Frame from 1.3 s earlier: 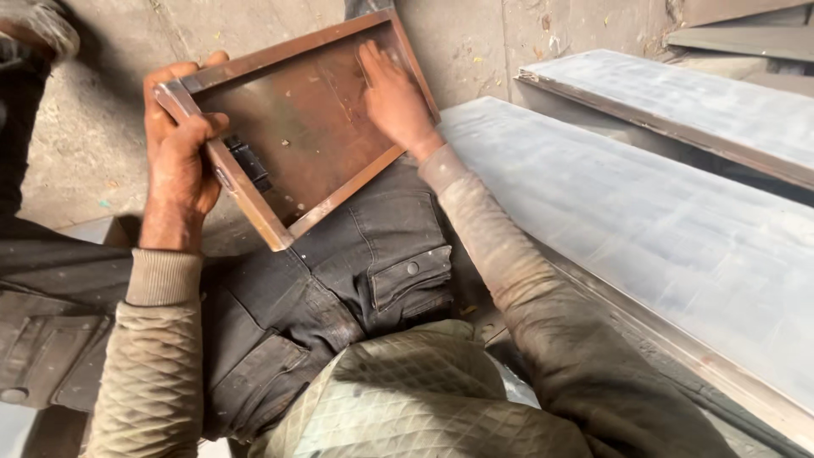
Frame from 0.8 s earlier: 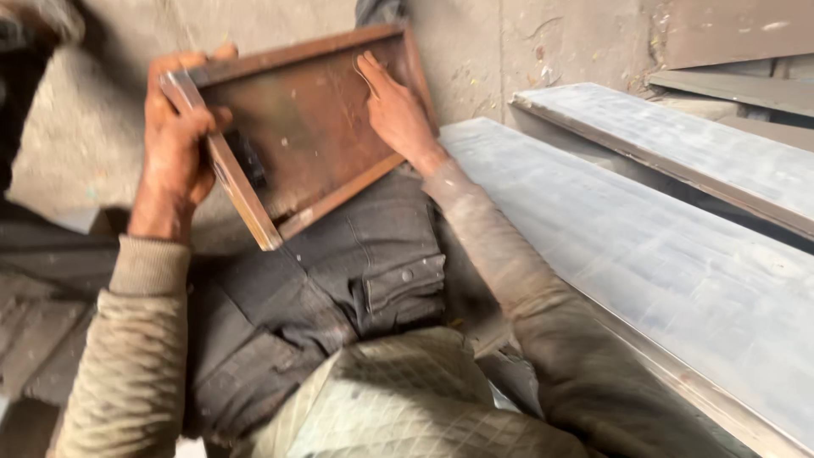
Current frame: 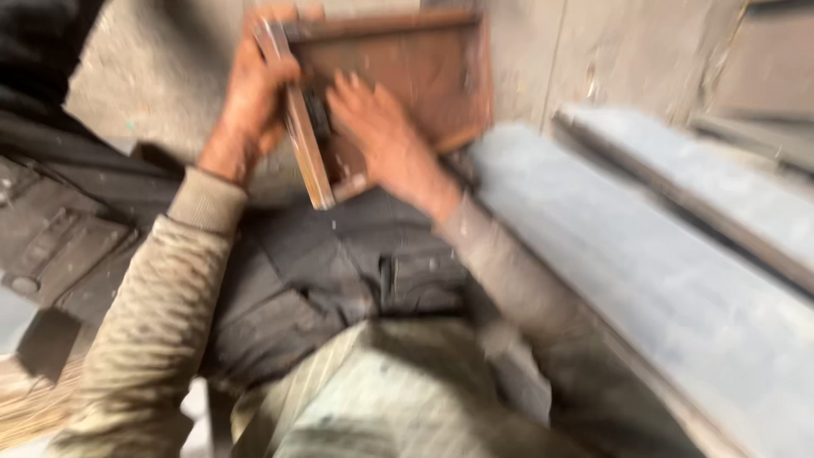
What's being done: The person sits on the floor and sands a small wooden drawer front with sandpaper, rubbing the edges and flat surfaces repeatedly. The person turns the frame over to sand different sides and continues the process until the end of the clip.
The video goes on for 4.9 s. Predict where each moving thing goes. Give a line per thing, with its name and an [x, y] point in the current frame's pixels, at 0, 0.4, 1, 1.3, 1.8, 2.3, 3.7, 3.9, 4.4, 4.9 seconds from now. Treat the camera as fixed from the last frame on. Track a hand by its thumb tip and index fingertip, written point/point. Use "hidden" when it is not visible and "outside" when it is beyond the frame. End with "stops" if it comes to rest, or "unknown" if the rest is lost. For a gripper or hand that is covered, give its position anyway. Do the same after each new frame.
brown rectangular drawer front: [375, 95] [365, 113] [377, 85] [375, 82] [379, 89] [378, 88] [374, 94] [372, 74] [380, 96] [383, 84]
small brown sandpaper piece: [409, 92] [399, 112] hidden hidden hidden [368, 117] hidden hidden hidden [439, 100]
left hand: [289, 75]/[273, 26] [284, 80]/[274, 33] [286, 60]/[266, 23] [286, 62]/[269, 30] [293, 72]/[273, 30] [294, 69]/[277, 18] [294, 62]/[275, 11] [290, 60]/[272, 9] [300, 66]/[285, 39] [317, 81]/[290, 28]
right hand: [376, 123]/[351, 79] [395, 148]/[365, 121] [420, 149]/[382, 145] [418, 157]/[378, 138] [412, 157]/[366, 124] [407, 139]/[365, 105] [433, 70]/[415, 43] [438, 70]/[424, 44] [424, 88]/[402, 67] [460, 115]/[445, 107]

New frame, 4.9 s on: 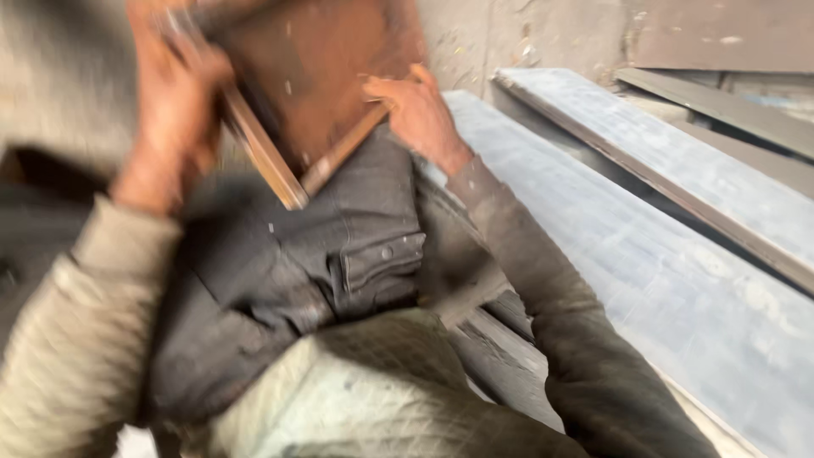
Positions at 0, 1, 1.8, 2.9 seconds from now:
brown rectangular drawer front: [312, 74] [329, 83] [342, 76] [343, 83]
small brown sandpaper piece: [371, 87] [398, 95] [387, 79] [396, 110]
left hand: [232, 70]/[190, 7] [273, 83]/[235, 14] [298, 98]/[262, 31] [304, 90]/[264, 23]
right hand: [396, 102]/[379, 94] [423, 103]/[415, 62] [387, 85]/[398, 59] [385, 91]/[393, 64]

